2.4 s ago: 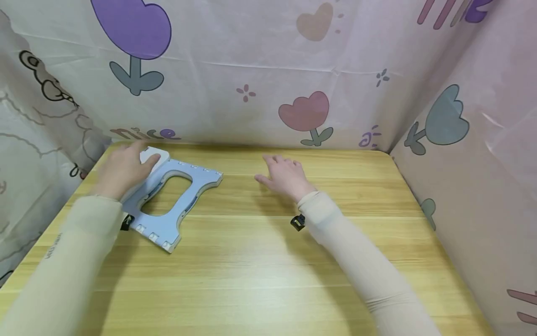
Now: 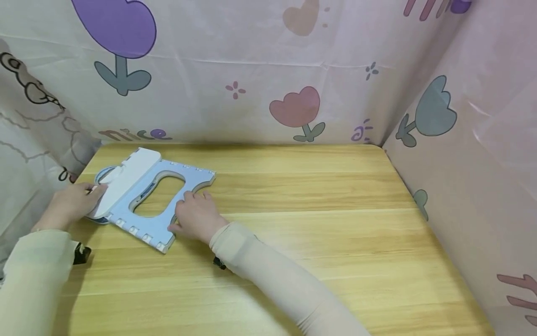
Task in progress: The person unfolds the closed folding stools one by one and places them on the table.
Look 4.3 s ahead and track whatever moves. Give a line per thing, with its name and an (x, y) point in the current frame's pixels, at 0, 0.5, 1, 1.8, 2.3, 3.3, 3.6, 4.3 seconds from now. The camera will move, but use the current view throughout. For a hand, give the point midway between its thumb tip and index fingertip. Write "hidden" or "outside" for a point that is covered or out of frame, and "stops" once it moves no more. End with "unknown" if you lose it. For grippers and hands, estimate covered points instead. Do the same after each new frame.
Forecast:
blue and white folding stool: (146, 196) (160, 196) (187, 195) (227, 196) (243, 197) (246, 197) (245, 197) (242, 187)
right hand: (169, 225) (183, 223) (214, 219) (254, 217) (270, 213) (262, 220) (254, 229) (252, 225)

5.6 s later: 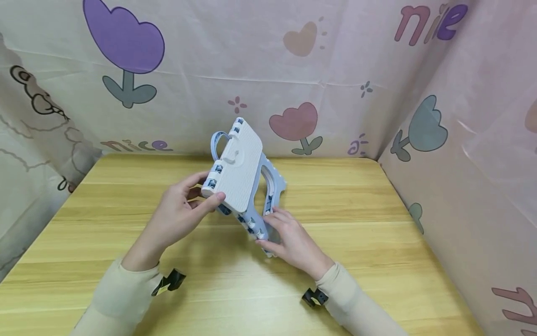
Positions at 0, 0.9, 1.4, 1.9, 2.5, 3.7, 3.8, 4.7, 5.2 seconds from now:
left hand: (216, 186) (232, 192) (241, 196) (242, 199) (244, 215) (246, 221) (245, 221) (233, 223) (228, 224)
right hand: (253, 233) (245, 234) (244, 236) (244, 235) (245, 235) (247, 236) (247, 236) (254, 237) (266, 236)

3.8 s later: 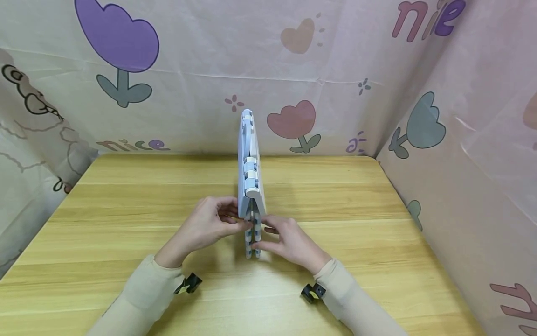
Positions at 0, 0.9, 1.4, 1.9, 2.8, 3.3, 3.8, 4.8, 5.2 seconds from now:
left hand: (243, 220) (231, 223) (226, 224) (221, 224) (214, 203) (216, 150) (236, 143) unknown
right hand: (246, 236) (252, 236) (265, 235) (275, 235) (283, 221) (296, 164) (270, 142) (267, 145) (269, 146)

